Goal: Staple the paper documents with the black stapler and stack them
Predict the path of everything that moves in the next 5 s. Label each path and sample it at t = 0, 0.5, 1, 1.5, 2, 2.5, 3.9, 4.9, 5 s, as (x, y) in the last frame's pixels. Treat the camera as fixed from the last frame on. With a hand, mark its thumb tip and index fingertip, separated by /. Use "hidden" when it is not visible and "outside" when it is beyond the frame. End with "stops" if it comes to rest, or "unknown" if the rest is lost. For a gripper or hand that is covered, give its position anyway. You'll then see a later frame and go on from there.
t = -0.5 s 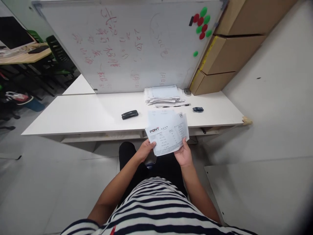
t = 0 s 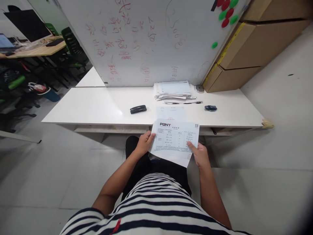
printed PONY document: (176, 140) (177, 139) (176, 140) (198, 137) (196, 143) (191, 135) (146, 112) (185, 134) (185, 136)
blank white paper sheets: (172, 149) (171, 148) (168, 148) (171, 93) (174, 87) stops
left hand: (156, 135)/(156, 137) (156, 134)/(153, 135) (158, 137)/(150, 140) (162, 85)/(158, 88) (173, 76)/(166, 74) (176, 126)/(176, 132) (139, 116)/(139, 115) (143, 110)/(140, 107) (144, 112)/(141, 109)
right hand: (189, 142)/(188, 139) (190, 143)/(190, 139) (189, 143)/(188, 140) (205, 145)/(205, 143) (210, 152)/(206, 149) (202, 146)/(201, 142) (154, 113)/(154, 112) (189, 140)/(191, 137) (189, 140)/(190, 138)

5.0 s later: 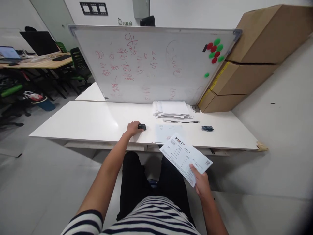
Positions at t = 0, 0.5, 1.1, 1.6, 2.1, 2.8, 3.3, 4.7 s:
black stapler: (139, 127) (142, 131) (141, 132) (141, 132) (139, 132) (140, 134) (135, 130) (136, 130)
printed PONY document: (185, 158) (162, 140) (156, 142) (155, 142) (155, 145) (158, 144) (170, 142) (171, 134)
left hand: (143, 130)/(140, 126) (145, 136)/(143, 131) (147, 134)/(143, 133) (148, 122)/(145, 124) (149, 125)/(146, 121) (140, 130)/(139, 131) (135, 126)/(132, 127) (139, 129)/(135, 127)
right hand: (190, 164)/(190, 160) (170, 144)/(170, 141) (163, 144)/(164, 141) (162, 145)/(162, 142) (160, 146)/(160, 144) (169, 146)/(168, 144) (184, 147)/(182, 144) (181, 135)/(183, 132)

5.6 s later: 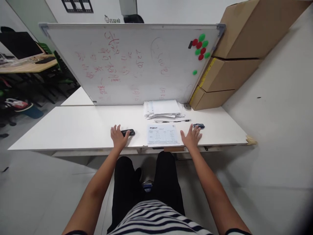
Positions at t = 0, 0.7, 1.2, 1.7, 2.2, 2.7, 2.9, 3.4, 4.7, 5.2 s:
left hand: (129, 132)/(121, 126) (163, 115)/(163, 110) (161, 108)/(158, 111) (165, 114)/(161, 112) (167, 111)/(162, 111) (179, 113)/(176, 111) (177, 110)/(175, 111) (175, 109)/(173, 111) (177, 117)/(177, 114) (176, 109)/(176, 111)
right hand: (182, 131)/(193, 125) (181, 131)/(180, 126) stops

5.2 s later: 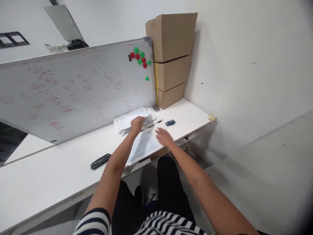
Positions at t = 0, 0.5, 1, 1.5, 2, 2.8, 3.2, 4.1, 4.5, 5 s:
black stapler: (101, 161) (101, 161) (101, 161) (101, 161) (101, 161) (101, 161) (104, 161) (106, 171) stops
blank white paper sheets: (133, 119) (123, 159) (124, 201) (114, 183) (125, 150) (127, 153) (153, 156) (126, 176) (128, 175) (124, 175)
left hand: (144, 118)/(145, 119) (101, 164)/(105, 163) (102, 200)/(105, 198) (111, 191)/(107, 181) (124, 153)/(125, 151) (125, 159)/(125, 158) (106, 164)/(102, 157) (107, 176)/(105, 171) stops
right hand: (156, 136)/(156, 131) (160, 151)/(157, 144) (142, 186)/(140, 182) (132, 165)/(130, 160) (139, 151)/(140, 147) (142, 153)/(143, 152) (159, 167)/(161, 161) (139, 177)/(140, 172) (141, 177)/(142, 172) (137, 176)/(138, 171)

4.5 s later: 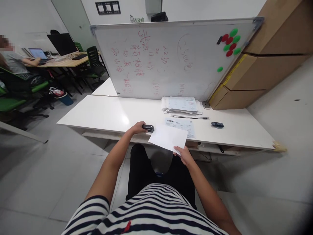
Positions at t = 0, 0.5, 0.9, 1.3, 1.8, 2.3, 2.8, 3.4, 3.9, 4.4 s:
black stapler: (147, 128) (147, 128) (145, 129) (146, 130) (148, 129) (146, 126) (146, 121) stops
blank white paper sheets: (169, 138) (165, 137) (163, 138) (163, 138) (163, 140) (165, 135) (181, 131) (180, 138) (184, 126) (178, 127)
left hand: (147, 132)/(146, 128) (147, 132)/(146, 128) (150, 126)/(149, 122) (157, 122)/(154, 119) (153, 118)/(152, 118) (148, 128)/(146, 124) (148, 123)/(144, 121) stops
right hand: (174, 147)/(174, 145) (170, 145)/(171, 143) (169, 146)/(169, 145) (169, 147)/(169, 145) (167, 147)/(169, 145) (175, 143)/(175, 141) (192, 142)/(191, 141) (191, 148)/(191, 146) (195, 134)/(195, 132) (191, 133)/(192, 131)

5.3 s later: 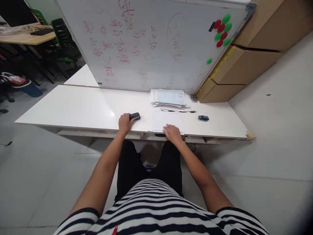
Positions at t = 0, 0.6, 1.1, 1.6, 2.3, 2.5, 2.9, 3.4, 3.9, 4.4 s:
pale blue printed document: (170, 97) (170, 97) (170, 97) (170, 97) (169, 96) (170, 96) (170, 96) (170, 97) (170, 98) (165, 90)
right hand: (165, 131)/(163, 128) (164, 133)/(163, 129) (169, 114)/(168, 109) (169, 106)/(168, 101) (171, 103)/(171, 103) (171, 103)/(170, 103) (168, 102)/(167, 102) (165, 104)/(168, 104) (168, 105)/(165, 100) (172, 98)/(171, 97)

